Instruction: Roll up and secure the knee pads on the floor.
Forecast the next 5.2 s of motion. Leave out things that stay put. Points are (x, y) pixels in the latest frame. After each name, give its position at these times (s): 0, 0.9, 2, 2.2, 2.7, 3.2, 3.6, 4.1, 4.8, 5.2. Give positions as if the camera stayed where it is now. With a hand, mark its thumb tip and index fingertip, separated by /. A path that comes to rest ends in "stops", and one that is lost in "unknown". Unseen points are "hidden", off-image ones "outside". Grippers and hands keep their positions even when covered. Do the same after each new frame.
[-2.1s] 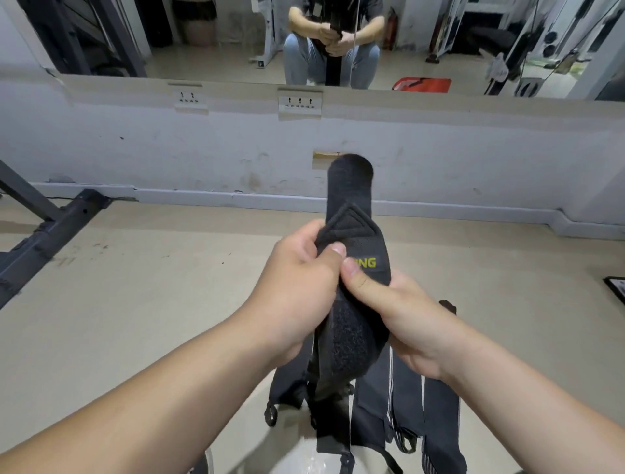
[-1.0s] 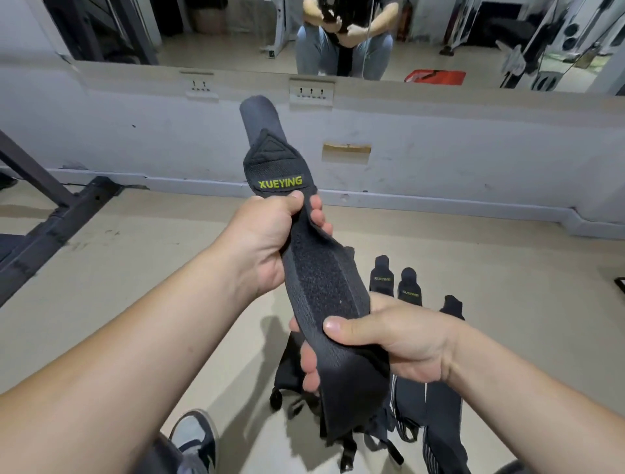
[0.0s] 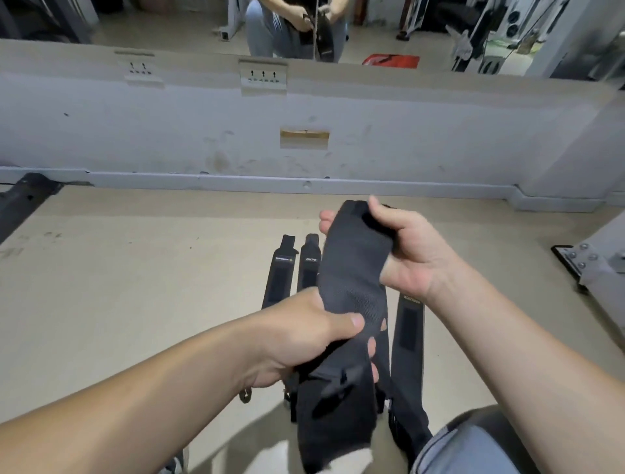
black XUEYING knee wrap: (352, 279) (352, 273) (315, 270) (297, 266) (296, 306) (303, 267) (304, 277) (312, 279) (316, 274) (319, 274)
left hand: (358, 320)/(376, 330) (350, 299)/(360, 314) (312, 220)/(326, 225) (298, 216)/(311, 220) (307, 247)/(321, 253) (302, 231)/(298, 232) (310, 229)/(309, 241) (317, 219)/(295, 249) (295, 225)/(297, 224) (300, 221)/(300, 207)
right hand: (358, 206)/(325, 225) (366, 240)/(345, 223) (343, 242)/(337, 231) (318, 245)/(304, 187) (301, 269)/(288, 225) (320, 237)/(301, 226) (320, 242)/(299, 240) (319, 222)/(304, 235) (335, 215)/(320, 207) (330, 213)/(315, 181)

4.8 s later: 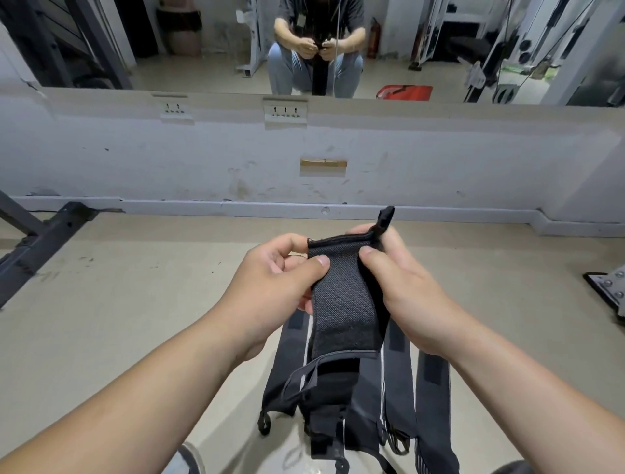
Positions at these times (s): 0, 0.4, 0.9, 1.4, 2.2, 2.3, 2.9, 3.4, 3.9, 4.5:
left hand: (324, 260)/(325, 258) (328, 256)/(328, 243) (327, 258)/(338, 236) (320, 268)/(333, 248) (338, 255)/(350, 258) (339, 272)/(353, 268) (330, 268)/(336, 253) (346, 270)/(364, 267) (332, 260)/(362, 250) (331, 259)/(350, 247)
right hand: (361, 250)/(347, 242) (357, 248)/(343, 218) (354, 247)/(346, 213) (346, 257)/(333, 248) (350, 265)/(359, 271) (354, 275)/(358, 276) (351, 267)/(335, 242) (368, 266)/(341, 243) (373, 272)/(346, 253) (356, 249)/(330, 253)

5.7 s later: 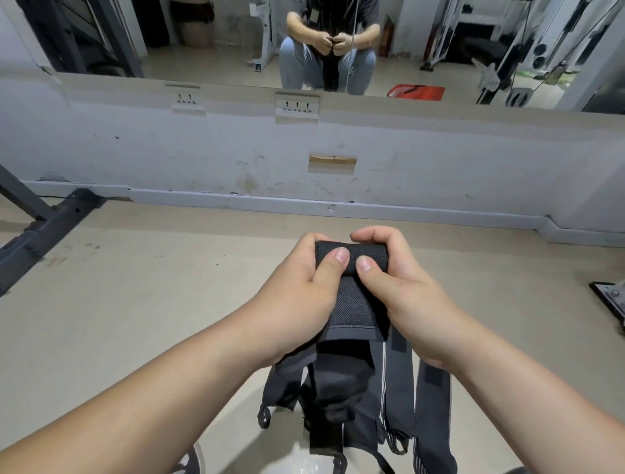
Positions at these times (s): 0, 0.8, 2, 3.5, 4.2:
black XUEYING knee wrap: (352, 298) (353, 304) (363, 303) (352, 303) (367, 316)
left hand: (340, 244)/(347, 251) (351, 235)/(356, 246) (352, 278)/(362, 269) (339, 251)/(352, 266) (358, 249)/(359, 254)
right hand: (354, 252)/(352, 235) (358, 263)/(363, 242) (365, 240)/(364, 244) (355, 272)/(357, 242) (355, 277)/(350, 245)

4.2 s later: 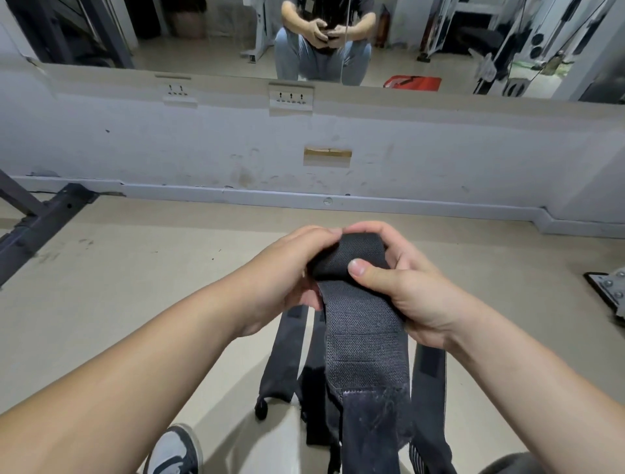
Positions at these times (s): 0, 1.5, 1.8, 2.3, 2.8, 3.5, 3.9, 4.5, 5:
black XUEYING knee wrap: (359, 308) (351, 272) (351, 275) (354, 283) (349, 282) (339, 297) (337, 278) (329, 263) (335, 273)
left hand: (350, 241)/(352, 246) (343, 271)/(337, 242) (343, 270)/(336, 242) (345, 280)/(333, 247) (349, 264)/(334, 247) (342, 329)/(352, 307) (323, 294)/(330, 273) (318, 272)/(318, 257) (338, 292)/(354, 285)
right hand: (347, 269)/(342, 237) (358, 281)/(345, 238) (348, 277)/(337, 256) (353, 262)/(339, 256) (347, 256)/(337, 258) (336, 296)/(325, 274) (356, 300)/(372, 293) (358, 284)/(370, 284) (324, 328)/(325, 247)

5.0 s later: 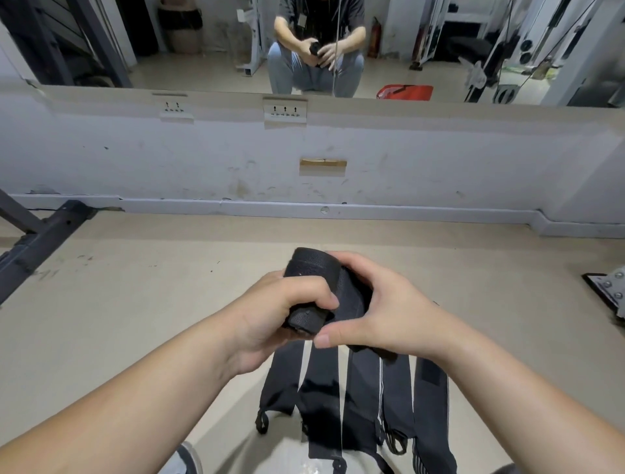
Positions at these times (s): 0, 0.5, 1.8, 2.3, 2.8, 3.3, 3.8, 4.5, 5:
black XUEYING knee wrap: (327, 285) (349, 296) (354, 277) (329, 307) (320, 326) (296, 341) (336, 305) (339, 295) (353, 307)
left hand: (330, 305)/(346, 297) (325, 272)/(339, 283) (334, 356)/(339, 339) (317, 326)/(325, 326) (336, 259)/(349, 272) (306, 283)/(316, 292) (313, 285)/(322, 235) (312, 260)/(318, 227) (334, 285)/(342, 276)
right hand: (317, 341)/(317, 260) (355, 280)/(347, 280) (407, 244)/(408, 252) (394, 302)/(389, 301) (366, 319)/(354, 300) (306, 305)/(281, 283) (331, 272)/(321, 259) (336, 268)/(324, 256) (343, 271)/(340, 256)

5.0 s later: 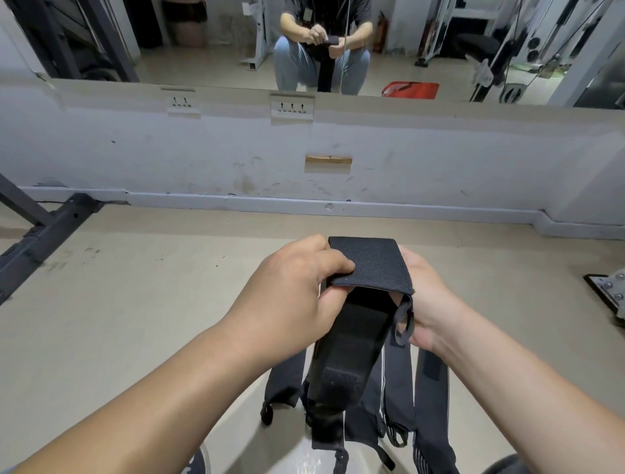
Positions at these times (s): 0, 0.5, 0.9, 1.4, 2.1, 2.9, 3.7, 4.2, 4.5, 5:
black XUEYING knee wrap: (363, 303) (369, 292) (350, 298) (335, 297) (307, 271) (287, 272) (285, 262) (284, 253) (291, 255) (287, 248)
left hand: (346, 281)/(354, 273) (350, 276)/(342, 298) (348, 267)/(337, 255) (319, 241)/(322, 240) (278, 219)/(291, 202) (243, 201)/(248, 179) (242, 204)/(247, 179) (239, 192)/(246, 176) (251, 195)/(255, 183) (242, 196)/(244, 183)
right hand: (354, 268)/(351, 253) (394, 235)/(343, 246) (361, 252)/(344, 250) (353, 247)/(325, 263) (319, 319)/(308, 323) (326, 342)/(331, 348) (321, 330)/(329, 341) (346, 350)/(354, 357) (345, 339)/(359, 346) (353, 327)/(348, 337)

